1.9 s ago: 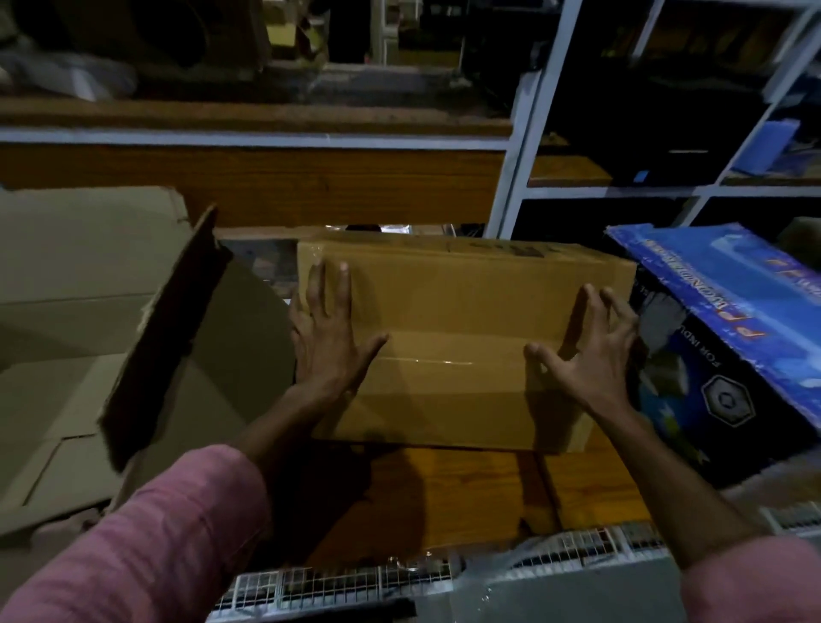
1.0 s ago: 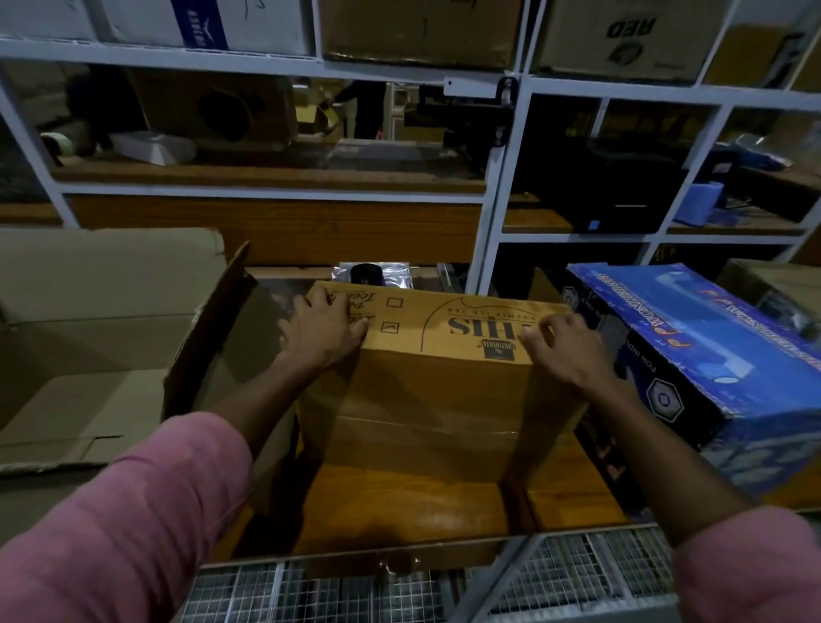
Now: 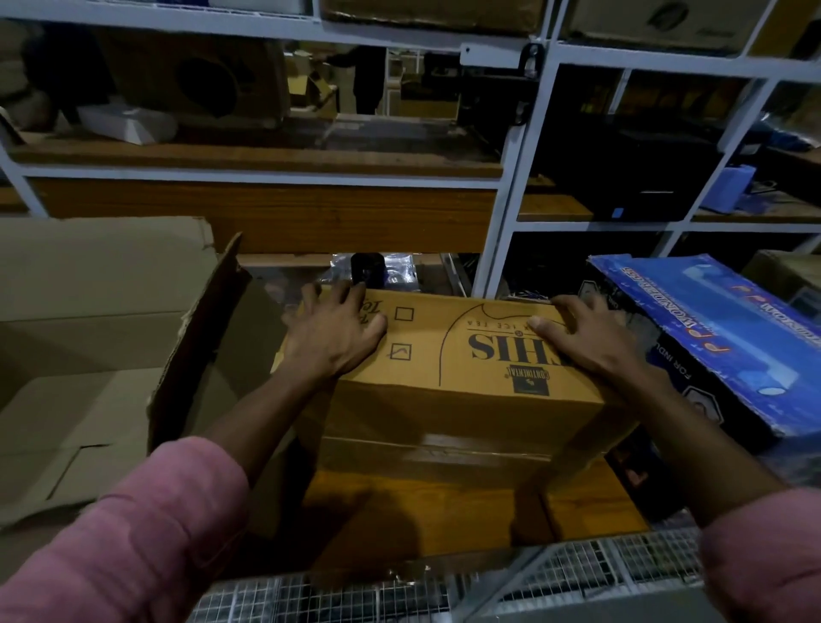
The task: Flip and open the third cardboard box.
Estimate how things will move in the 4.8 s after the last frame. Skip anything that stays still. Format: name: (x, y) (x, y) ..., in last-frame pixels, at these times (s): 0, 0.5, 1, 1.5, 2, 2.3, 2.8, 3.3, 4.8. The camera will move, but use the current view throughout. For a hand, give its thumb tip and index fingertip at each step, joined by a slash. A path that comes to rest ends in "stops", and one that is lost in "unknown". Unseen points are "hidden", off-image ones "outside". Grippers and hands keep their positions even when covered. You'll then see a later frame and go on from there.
yellow-brown ice tea cardboard box: (455, 383) (453, 433) (441, 435) (421, 402) (424, 394) (428, 393) (430, 390) (436, 387) (453, 405)
left hand: (384, 312)/(364, 282) (384, 415)/(345, 349) (374, 482)/(348, 440) (369, 441)/(344, 421) (419, 431)/(424, 407) (446, 421)/(440, 395) (451, 411)/(439, 385) (445, 380)/(428, 345) (460, 466)/(451, 459)
right hand: (535, 321)/(558, 299) (556, 405)/(590, 350) (528, 499)/(548, 440) (496, 468)/(512, 424) (451, 453)/(459, 425) (529, 397)/(556, 371) (541, 395)/(564, 384) (454, 375)/(464, 356) (491, 467)/(485, 458)

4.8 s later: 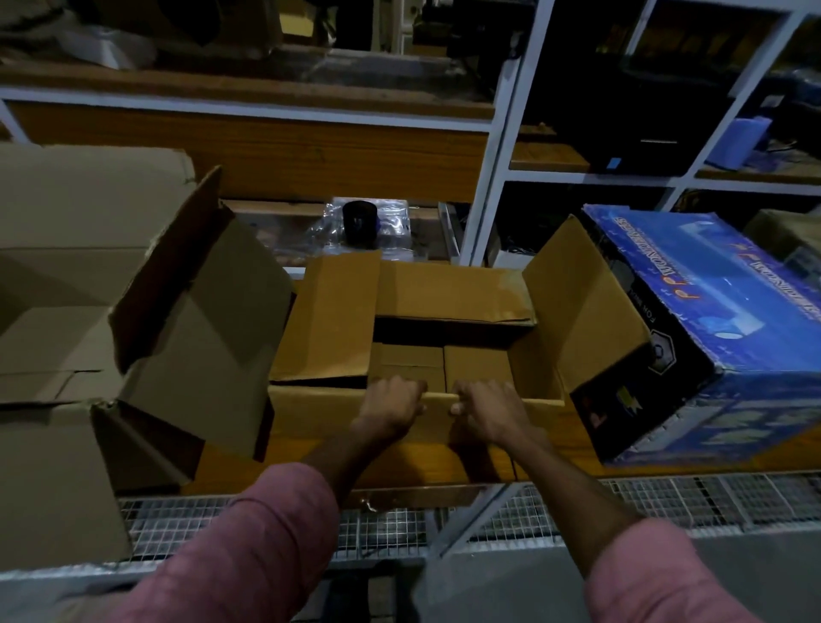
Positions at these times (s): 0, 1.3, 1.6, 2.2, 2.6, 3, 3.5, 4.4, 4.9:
yellow-brown ice tea cardboard box: (423, 347) (418, 369) (422, 386) (414, 360) (417, 352) (415, 354) (417, 362) (417, 361) (430, 330)
left hand: (425, 403)/(418, 398) (355, 388)/(328, 383) (349, 393)/(328, 390) (403, 328)/(383, 284) (391, 303)/(377, 265) (389, 313)/(374, 272) (392, 371)/(370, 340) (360, 445)/(329, 407) (359, 409)/(323, 383)
right hand: (454, 405)/(451, 398) (426, 419)/(418, 404) (426, 412)/(423, 424) (403, 329)/(415, 279) (405, 295)/(424, 263) (411, 309)/(427, 277) (447, 369)/(464, 344) (502, 455)/(526, 414) (520, 421)/(550, 403)

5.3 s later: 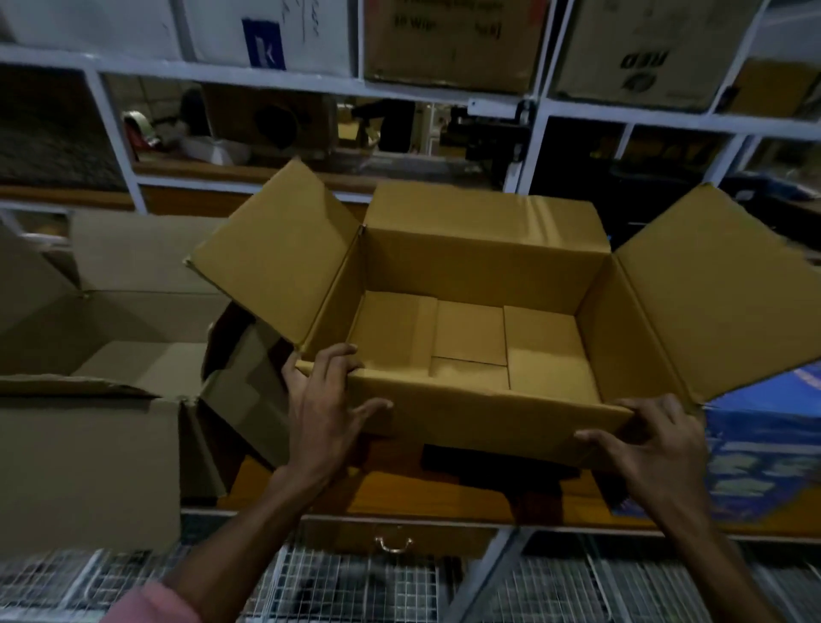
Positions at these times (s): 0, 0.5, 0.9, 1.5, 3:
yellow-brown ice tea cardboard box: (475, 328) (383, 236) (117, 162) outside outside
left hand: (391, 399)/(355, 366) (280, 311)/(227, 262) (32, 239)/outside outside outside
right hand: (582, 432)/(614, 410) (515, 338)/(563, 301) (323, 268)/(377, 225) (21, 276)/(93, 237) (93, 301)/(139, 290)

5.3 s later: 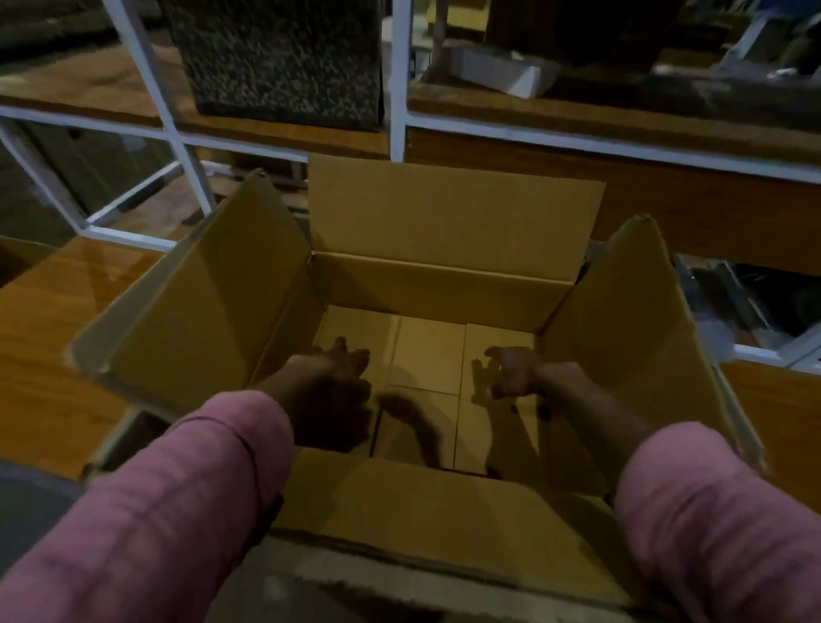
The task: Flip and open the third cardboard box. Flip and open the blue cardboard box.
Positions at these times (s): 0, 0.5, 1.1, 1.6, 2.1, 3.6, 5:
yellow-brown ice tea cardboard box: (430, 372) (431, 372) (432, 371) (422, 326) stops

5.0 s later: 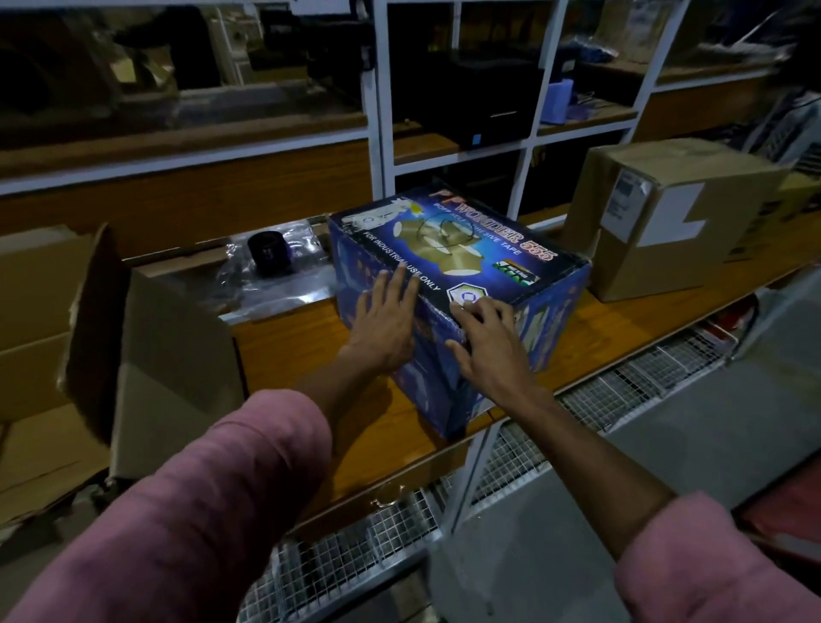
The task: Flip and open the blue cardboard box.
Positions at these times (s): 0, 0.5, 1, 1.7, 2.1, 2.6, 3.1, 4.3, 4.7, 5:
blue Wonder 555 tape box: (455, 302) (406, 298) (380, 302) (388, 294) (392, 320) (377, 320) (376, 312) (389, 302) (409, 298) (413, 303)
left hand: (413, 338)/(414, 271) (425, 325)/(418, 278) (389, 270)/(382, 272) (365, 307)/(354, 292) (385, 380)/(363, 332) (376, 408)/(365, 363) (394, 311)/(376, 296) (390, 267)/(372, 253) (383, 179)/(367, 198) (423, 225)/(413, 237)
right hand: (450, 342)/(455, 306) (505, 327)/(482, 293) (466, 271)/(455, 274) (424, 282)/(426, 266) (441, 353)/(448, 319) (440, 392)/(438, 352) (415, 297)/(422, 269) (493, 255)/(490, 250) (430, 192)/(430, 193) (429, 222)/(434, 231)

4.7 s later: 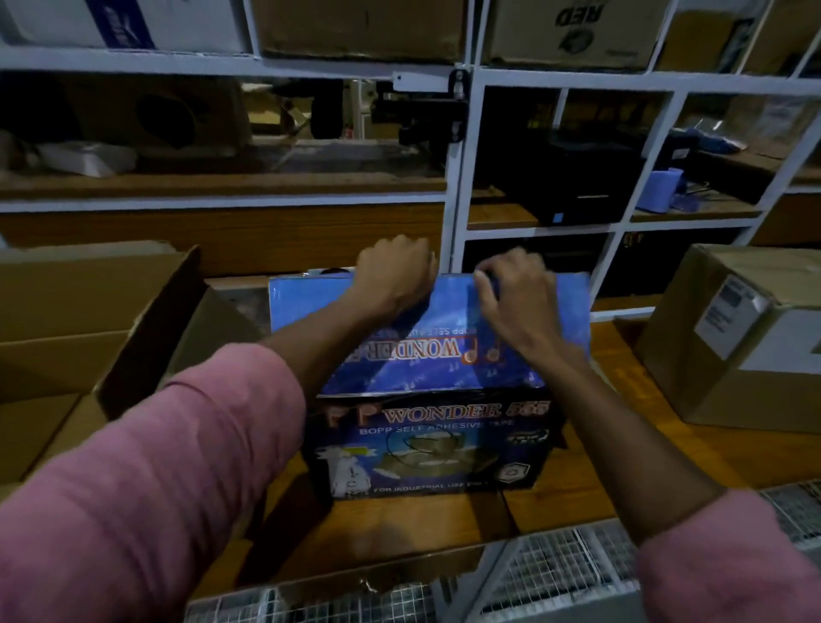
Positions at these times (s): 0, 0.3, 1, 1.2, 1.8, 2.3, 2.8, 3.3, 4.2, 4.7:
blue Wonder 555 tape box: (430, 385) (432, 391) (421, 385) (423, 382) (417, 382) (417, 410) (406, 423) (423, 388) (421, 396) (384, 416)
left hand: (436, 253)/(418, 267) (464, 309)/(454, 317) (449, 409)/(449, 390) (461, 396)/(431, 374) (346, 370)/(324, 385) (331, 398)/(315, 422) (342, 408)/(326, 409) (380, 339)/(371, 290) (393, 337)/(379, 291) (379, 432)/(360, 434)
right hand: (481, 274)/(484, 274) (473, 306)/(476, 317) (470, 413)/(463, 407) (466, 411)/(465, 409) (387, 412)/(393, 406) (399, 438)/(393, 430) (400, 400)/(391, 405) (412, 321)/(422, 275) (414, 322)/(413, 302) (395, 422)/(419, 439)

